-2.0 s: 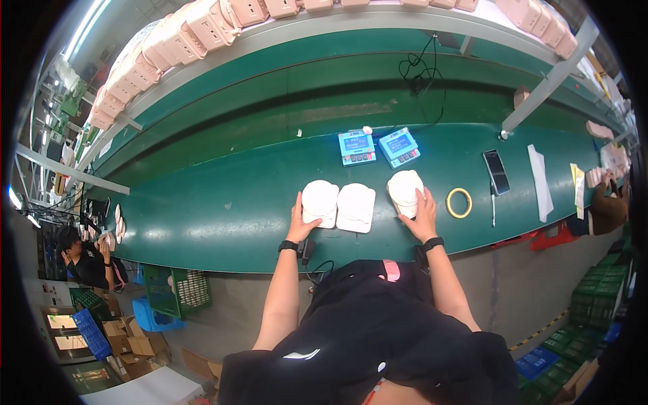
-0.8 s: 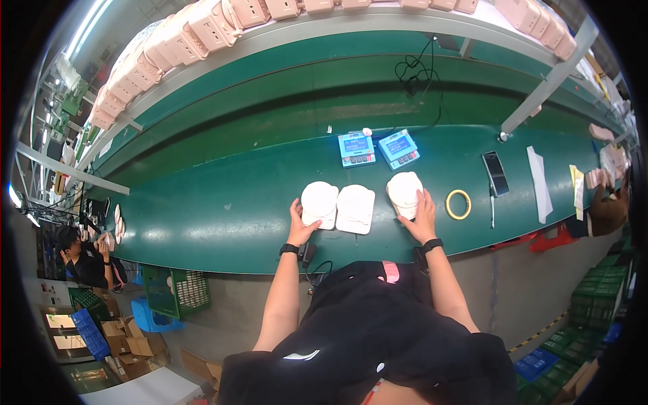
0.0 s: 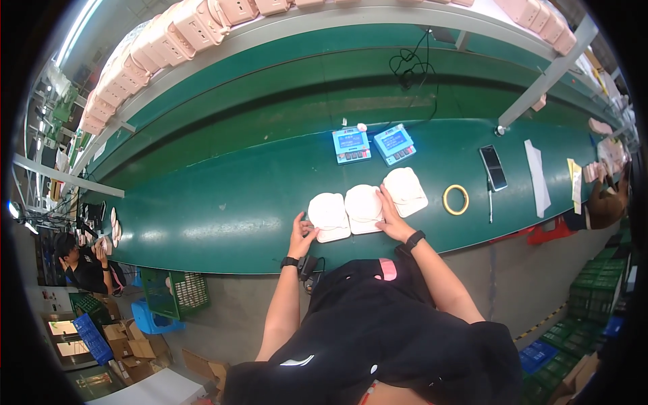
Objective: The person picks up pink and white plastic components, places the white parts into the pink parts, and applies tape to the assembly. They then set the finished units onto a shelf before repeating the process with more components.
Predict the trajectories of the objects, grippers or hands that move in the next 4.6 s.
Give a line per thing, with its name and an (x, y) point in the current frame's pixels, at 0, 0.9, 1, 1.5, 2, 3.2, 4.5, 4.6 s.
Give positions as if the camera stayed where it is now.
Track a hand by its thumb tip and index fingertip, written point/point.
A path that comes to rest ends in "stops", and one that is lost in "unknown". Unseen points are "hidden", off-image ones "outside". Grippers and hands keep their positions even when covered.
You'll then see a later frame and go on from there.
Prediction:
pink and white plastic unit: (329, 217) (329, 217) (329, 217) (329, 217) (329, 217) (336, 221) (401, 221) (411, 221)
pink and white plastic unit: (363, 209) (363, 209) (363, 209) (363, 209) (376, 219) (382, 204) (403, 200) (408, 200)
left hand: (318, 230)/(301, 212) (318, 230)/(302, 212) (317, 230)/(301, 212) (316, 229)/(300, 211) (316, 229)/(299, 210) (323, 229)/(303, 210) (329, 230)/(322, 192) (327, 230)/(323, 192)
right hand: (378, 223)/(375, 192) (373, 225)/(372, 196) (373, 225)/(372, 195) (370, 225)/(372, 192) (368, 233)/(373, 192) (375, 220)/(387, 182) stops

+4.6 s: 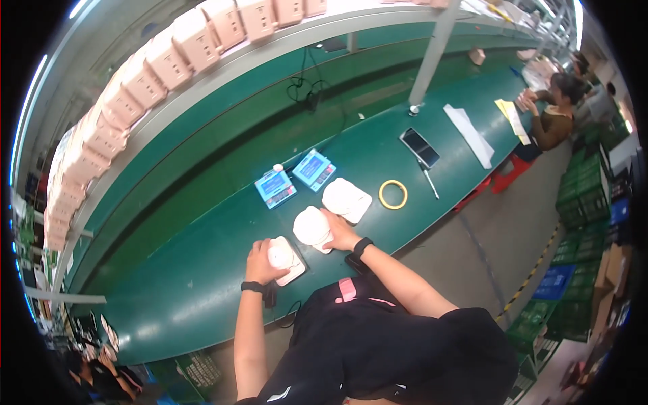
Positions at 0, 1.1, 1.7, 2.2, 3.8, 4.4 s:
left hand: (286, 272)/(268, 239) (281, 275)/(265, 240) (281, 276)/(265, 240) (284, 275)/(261, 242) (296, 269)/(256, 247) (293, 270)/(253, 255)

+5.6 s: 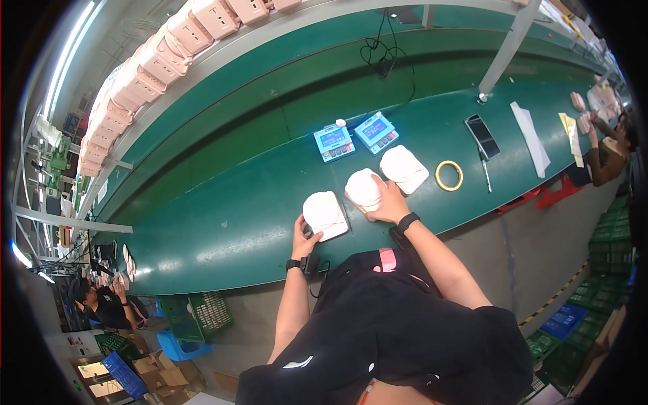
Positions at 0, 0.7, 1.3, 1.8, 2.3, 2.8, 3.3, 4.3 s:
pink and white plastic unit: (324, 214) (325, 214) (325, 214) (324, 214) (324, 214) (322, 214) (329, 213) (343, 190)
left hand: (322, 233)/(302, 214) (323, 233)/(302, 210) (323, 233)/(303, 210) (322, 233)/(303, 210) (322, 233)/(302, 211) (321, 233)/(302, 212) (327, 232)/(307, 210) (345, 193)/(331, 189)
right hand: (369, 214)/(374, 175) (369, 208)/(372, 179) (373, 201)/(374, 179) (374, 200)/(374, 180) (372, 201)/(373, 180) (371, 201)/(373, 181) (389, 191)/(383, 179) (359, 208)/(357, 175)

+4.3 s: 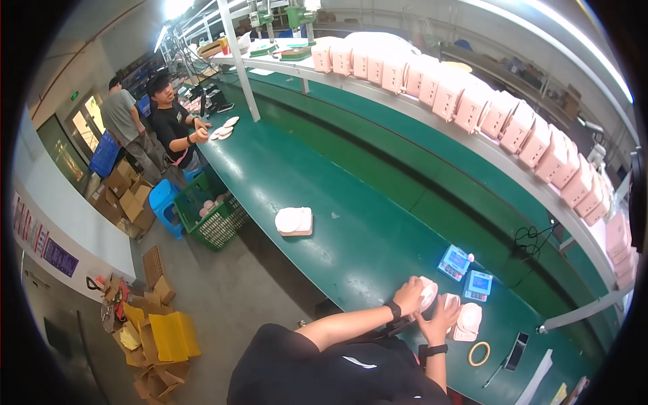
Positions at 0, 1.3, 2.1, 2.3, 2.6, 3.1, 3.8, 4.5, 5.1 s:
pink and white plastic unit: (425, 294) (431, 305) stops
pink and white plastic unit: (295, 222) (293, 218) (395, 273) stops
left hand: (423, 297)/(420, 285) (309, 230)/(279, 218) (391, 295)/(388, 261) (393, 292)/(381, 264) (383, 289)/(380, 263) (382, 289)/(378, 265) (381, 289)/(377, 265) (383, 285)/(380, 263) (385, 278)/(384, 259)

